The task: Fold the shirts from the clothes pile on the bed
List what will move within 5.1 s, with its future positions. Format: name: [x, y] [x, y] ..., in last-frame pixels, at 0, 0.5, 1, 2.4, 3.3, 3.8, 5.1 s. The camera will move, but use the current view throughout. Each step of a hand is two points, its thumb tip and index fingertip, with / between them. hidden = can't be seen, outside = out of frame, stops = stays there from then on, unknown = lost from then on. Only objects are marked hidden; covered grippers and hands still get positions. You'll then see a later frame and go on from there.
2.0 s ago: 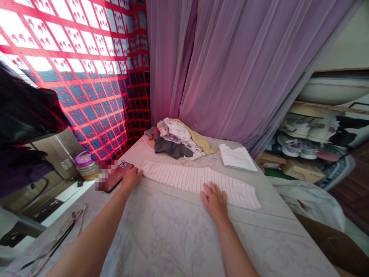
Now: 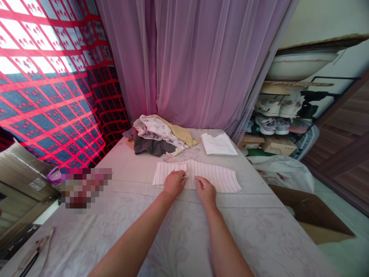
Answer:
left hand: [185, 179]/[185, 178] [157, 185]/[158, 178] [155, 185]/[157, 184] [176, 178]/[172, 167] [177, 181]/[173, 168] [174, 178]/[172, 169] [160, 187]/[163, 187]
right hand: [199, 180]/[194, 177] [191, 181]/[189, 173] [188, 180]/[185, 176] [188, 184]/[186, 184] [184, 179]/[184, 172] [183, 189]/[181, 184] [192, 186]/[189, 185]

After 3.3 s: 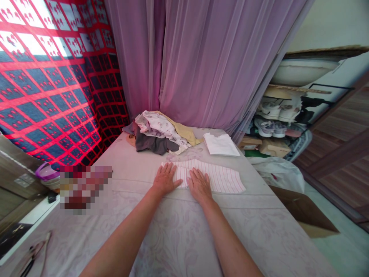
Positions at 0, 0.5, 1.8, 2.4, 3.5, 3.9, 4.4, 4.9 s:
left hand: [181, 181]/[176, 167] [178, 177]/[175, 168] [165, 186]/[167, 186] [164, 186]/[167, 185] [169, 187]/[170, 177] [160, 184]/[163, 182] stops
right hand: [189, 178]/[189, 171] [189, 189]/[186, 183] [197, 186]/[194, 184] [196, 186]/[192, 184] [176, 178]/[178, 169] [167, 172]/[164, 164] [163, 171]/[162, 164] [186, 172]/[184, 167]

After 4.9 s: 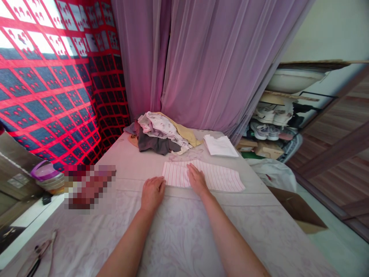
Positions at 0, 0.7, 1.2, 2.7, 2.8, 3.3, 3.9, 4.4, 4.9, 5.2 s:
white pink-striped garment: [204, 175] [204, 175] [204, 175] [176, 176] stops
left hand: [164, 183]/[166, 182] [161, 181]/[159, 178] [162, 179]/[163, 178] [137, 174]/[135, 173] [140, 175]/[139, 168] [173, 185]/[172, 175] [171, 188]/[170, 181] [168, 185]/[168, 184] [169, 186]/[170, 179] [171, 188]/[173, 182]
right hand: [189, 171]/[186, 166] [208, 185]/[202, 187] [214, 183]/[206, 184] [216, 184]/[209, 183] [213, 185]/[207, 183] stops

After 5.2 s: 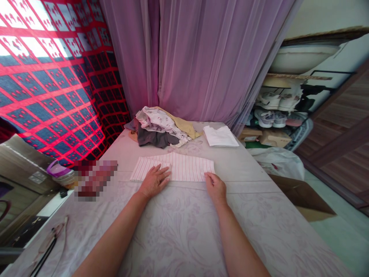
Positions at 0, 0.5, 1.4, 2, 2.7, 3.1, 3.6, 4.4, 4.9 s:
white pink-striped garment: [174, 168] [174, 168] [174, 168] [174, 168] [174, 168] [174, 168] [174, 168] [173, 168] [184, 169]
left hand: [168, 179]/[171, 173] [168, 166]/[170, 162] [172, 170]/[172, 162] [172, 170]/[171, 162] [171, 171]/[170, 162] [171, 170]/[170, 161] [166, 165]/[166, 158] [140, 168]/[135, 170] [180, 150]/[175, 152]
right hand: [207, 175]/[204, 174] [207, 175]/[203, 174] [207, 175]/[203, 174] [206, 175]/[202, 174] [206, 175]/[201, 174] [206, 175]/[201, 174] [206, 176]/[201, 175] [208, 175]/[203, 174] [188, 146]/[183, 148]

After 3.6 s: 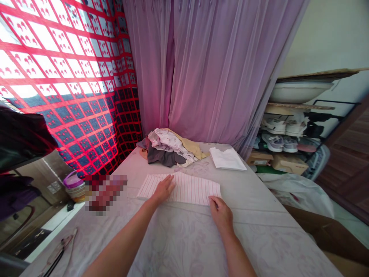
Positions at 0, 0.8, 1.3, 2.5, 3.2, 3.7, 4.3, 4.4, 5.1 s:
white pink-striped garment: [180, 189] [179, 187] [190, 189] [202, 189] [201, 189] [203, 184] [197, 187] stops
left hand: [173, 184]/[173, 177] [148, 185]/[143, 187] [187, 170]/[182, 172] [195, 195]/[192, 184] [197, 190]/[191, 177] [193, 194]/[191, 183] [174, 183]/[175, 179] [179, 187]/[179, 182] [189, 198]/[190, 195]
right hand: [212, 199]/[208, 198] [214, 199]/[209, 197] [194, 167]/[189, 168] [220, 188]/[221, 188] [215, 192]/[219, 194] [215, 183]/[213, 184] [196, 209]/[194, 200] [199, 207]/[197, 205] [204, 204]/[203, 202]

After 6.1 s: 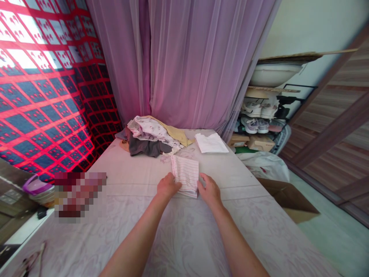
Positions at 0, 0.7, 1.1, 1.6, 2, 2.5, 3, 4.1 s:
white pink-striped garment: [185, 175] [160, 187] [159, 185] [165, 186] [165, 186] [166, 185] [167, 185] [195, 171]
left hand: [179, 184]/[174, 180] [144, 189]/[152, 180] [142, 180]/[145, 171] [169, 180]/[168, 172] [172, 184]/[168, 173] [171, 184]/[167, 173] [170, 184]/[167, 173] [148, 173]/[150, 171]
right hand: [199, 181]/[198, 174] [185, 172]/[183, 167] [179, 183]/[180, 184] [179, 178]/[177, 171] [174, 183]/[174, 174] [182, 180]/[183, 184] [178, 183]/[177, 178] [203, 165]/[200, 164]

